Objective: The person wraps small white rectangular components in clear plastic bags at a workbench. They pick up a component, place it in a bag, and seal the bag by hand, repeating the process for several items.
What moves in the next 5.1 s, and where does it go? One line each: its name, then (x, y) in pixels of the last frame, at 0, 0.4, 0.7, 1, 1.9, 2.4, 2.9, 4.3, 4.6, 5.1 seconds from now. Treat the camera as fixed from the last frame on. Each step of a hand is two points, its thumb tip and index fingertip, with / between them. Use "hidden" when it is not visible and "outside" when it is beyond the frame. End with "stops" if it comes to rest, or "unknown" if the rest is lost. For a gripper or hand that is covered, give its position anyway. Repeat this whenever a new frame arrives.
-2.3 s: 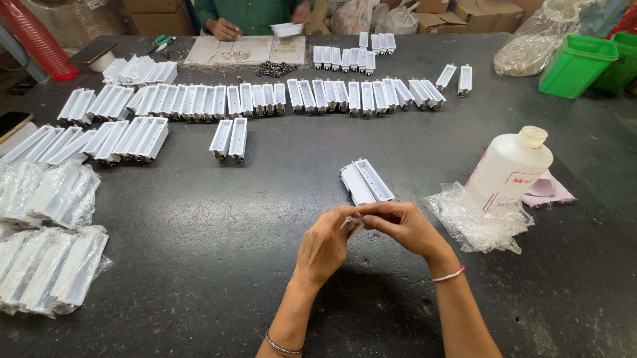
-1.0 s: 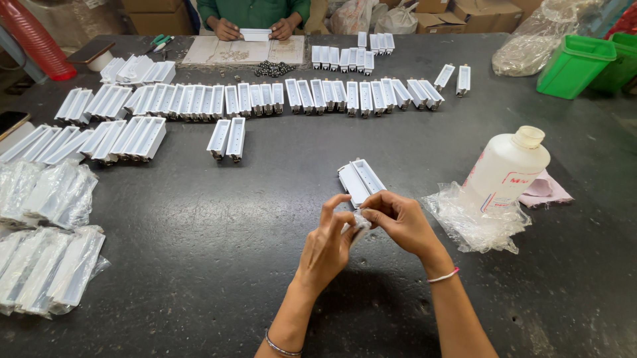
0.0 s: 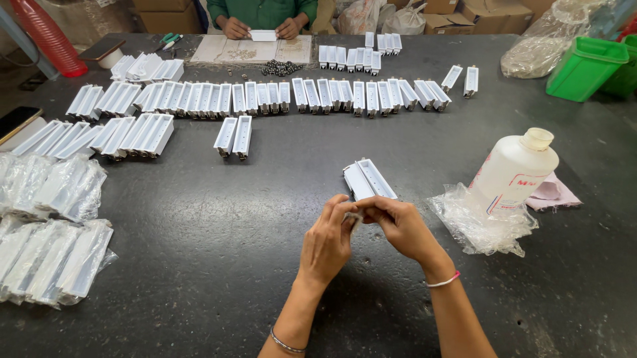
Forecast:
white component wrapped in clear plastic: (352, 220) (339, 216) (330, 214) (314, 232) (99, 275) (105, 259) hidden (106, 266) stops
white rectangular component: (357, 184) (357, 184) (357, 184) (357, 184) (357, 184) (357, 184) (357, 184) (361, 189) (376, 188) (376, 187)
white rectangular component: (376, 179) (376, 179) (376, 179) (376, 179) (370, 175) (371, 181) (373, 185) (392, 179) stops
left hand: (352, 218)/(350, 204) (345, 215)/(329, 200) (333, 209)/(321, 200) (311, 206)/(302, 196) (163, 237)/(152, 230) (163, 237)/(137, 246) (334, 205)/(327, 199) (324, 206)/(325, 204) (320, 206)/(322, 204) (320, 203)/(321, 200)
right hand: (369, 212)/(356, 205) (356, 220)/(348, 203) (345, 221)/(336, 195) (376, 192)/(374, 170) (371, 195)/(365, 185) (391, 191)/(386, 181) (395, 198)/(391, 192) (368, 208)/(374, 194) (375, 208)/(379, 195) (470, 226)/(488, 207)

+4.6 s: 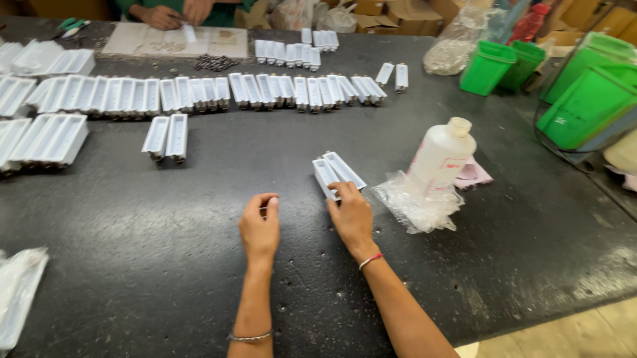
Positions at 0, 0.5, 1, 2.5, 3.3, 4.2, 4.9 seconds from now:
clear plastic bag: hidden hidden hidden (287, 156) (295, 202) (301, 186) (310, 209)
left hand: (272, 201)/(275, 198) (273, 198)/(274, 195) (282, 200)/(283, 197) (280, 177)/(253, 150) (275, 200)/(273, 181) (275, 202)/(275, 206) (236, 192)/(242, 187)
right hand: (327, 197)/(330, 185) (412, 205)/(425, 187) (422, 144)/(480, 109) (416, 154)/(459, 125) (308, 179)/(311, 173) (344, 171)/(338, 177) (357, 166)/(352, 173)

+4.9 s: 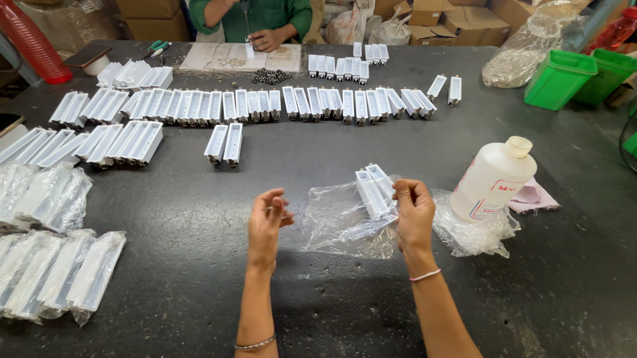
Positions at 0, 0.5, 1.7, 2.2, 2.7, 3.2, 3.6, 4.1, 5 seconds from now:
clear plastic bag: (350, 221) (339, 227) (335, 227) (344, 220) (341, 219) (340, 221) (337, 224) (335, 225) (322, 216)
left hand: (282, 199)/(287, 194) (302, 207)/(305, 204) (283, 202)/(288, 193) (312, 225)/(307, 227) (293, 210)/(297, 219) (302, 203)/(298, 200) (305, 203)/(299, 210) (302, 204)/(288, 201) (285, 198)/(283, 200)
right hand: (401, 181)/(396, 187) (380, 187)/(377, 195) (379, 186)/(375, 196) (390, 182)/(387, 190) (388, 183)/(385, 191) (388, 184)/(385, 193) (381, 185)/(379, 193) (377, 187)/(376, 197) (360, 195)/(353, 204)

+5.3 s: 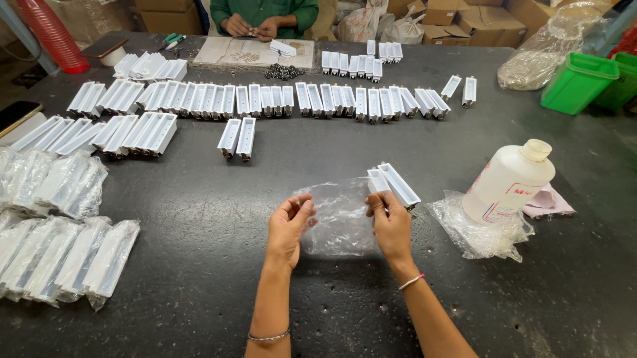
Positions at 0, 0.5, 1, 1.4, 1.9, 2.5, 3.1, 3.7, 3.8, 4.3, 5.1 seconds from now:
white rectangular component: (378, 184) (378, 184) (378, 184) (378, 184) (378, 184) (379, 192) (354, 199) (320, 204) (315, 205) (310, 214) (314, 216)
clear plastic bag: (336, 216) (334, 218) (350, 209) (374, 199) (336, 248) (311, 219) (270, 206) (299, 207) (304, 212) (308, 212) (322, 216)
left hand: (308, 200)/(309, 199) (283, 192)/(290, 205) (336, 224)/(332, 225) (286, 207)/(289, 210) (319, 224)/(307, 203) (289, 208)/(269, 190) (286, 204)/(286, 189) (338, 208)/(329, 188) (350, 213)/(341, 193) (354, 214)/(349, 197) (303, 206)/(279, 190)
right hand: (371, 196)/(366, 205) (372, 193)/(366, 203) (396, 186)/(387, 195) (411, 182)/(400, 190) (374, 201)/(372, 201) (378, 212)/(386, 205) (372, 201)/(370, 205) (348, 216)/(337, 216) (349, 215)/(339, 216) (345, 232)/(343, 233) (345, 208)/(359, 189)

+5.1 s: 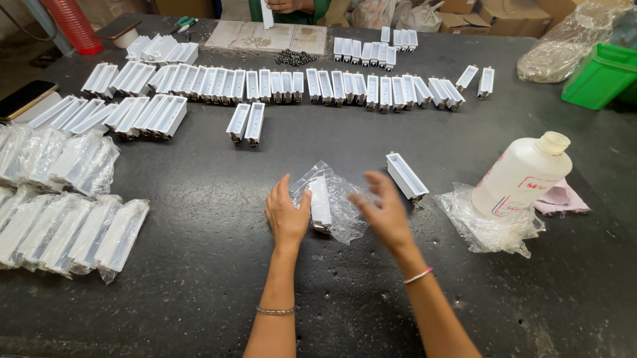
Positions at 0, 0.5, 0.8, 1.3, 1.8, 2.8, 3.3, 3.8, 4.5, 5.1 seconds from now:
white rectangular component: (320, 203) (318, 200) (318, 200) (340, 185) (326, 216) (340, 239) (332, 240) (329, 236) (341, 239) (339, 234)
clear plastic bag: (328, 204) (322, 201) (321, 199) (335, 192) (332, 209) (344, 226) (338, 229) (334, 225) (344, 224) (344, 221)
left hand: (309, 193)/(286, 176) (317, 198)/(300, 183) (315, 198)/(299, 183) (280, 177)/(299, 184) (324, 195)/(340, 191) (339, 199)/(338, 196) (335, 193)/(340, 195) (331, 194)/(338, 182) (339, 202)/(340, 192) (336, 197)/(344, 189)
right hand: (351, 196)/(367, 178) (317, 231)/(335, 216) (318, 224)/(333, 217) (354, 200)/(353, 196) (372, 187)/(380, 163) (360, 195)/(371, 197) (345, 211)/(357, 187) (343, 212)/(349, 205) (371, 196)/(372, 176) (341, 228)/(346, 198)

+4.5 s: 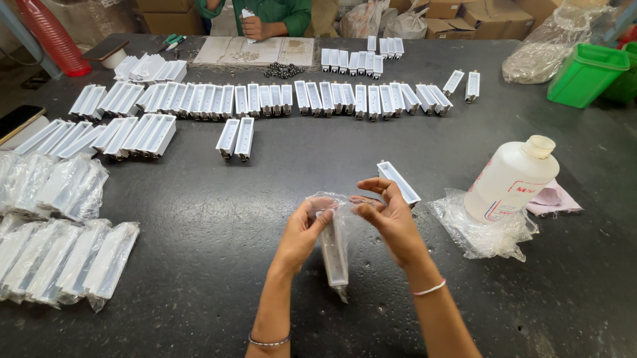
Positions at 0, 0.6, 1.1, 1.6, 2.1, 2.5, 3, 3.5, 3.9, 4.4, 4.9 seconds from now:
white rectangular component: (333, 253) (331, 248) (330, 250) (332, 246) (339, 242) (341, 245) (342, 246) (343, 239) (347, 235) (353, 220) (355, 215)
clear plastic bag: (336, 237) (336, 234) (335, 235) (338, 232) (342, 233) (343, 233) (344, 233) (348, 227) (351, 225) (359, 208) (361, 204)
left hand: (332, 214)/(332, 203) (327, 210)/(336, 201) (327, 211)/(341, 206) (329, 208)/(336, 200) (353, 232)/(341, 198) (356, 234)/(348, 202) (358, 237)/(346, 201) (360, 236)/(350, 200) (367, 236)/(354, 204) (356, 213)/(353, 201) (362, 211)/(356, 204)
right hand: (362, 207)/(363, 187) (334, 241)/(338, 210) (337, 235)/(340, 210) (335, 228)/(331, 213) (356, 208)/(368, 201) (355, 205)/(356, 201) (350, 214)/(362, 194) (363, 219)/(359, 195) (367, 216)/(363, 196) (371, 204)/(366, 196) (368, 201)/(366, 192)

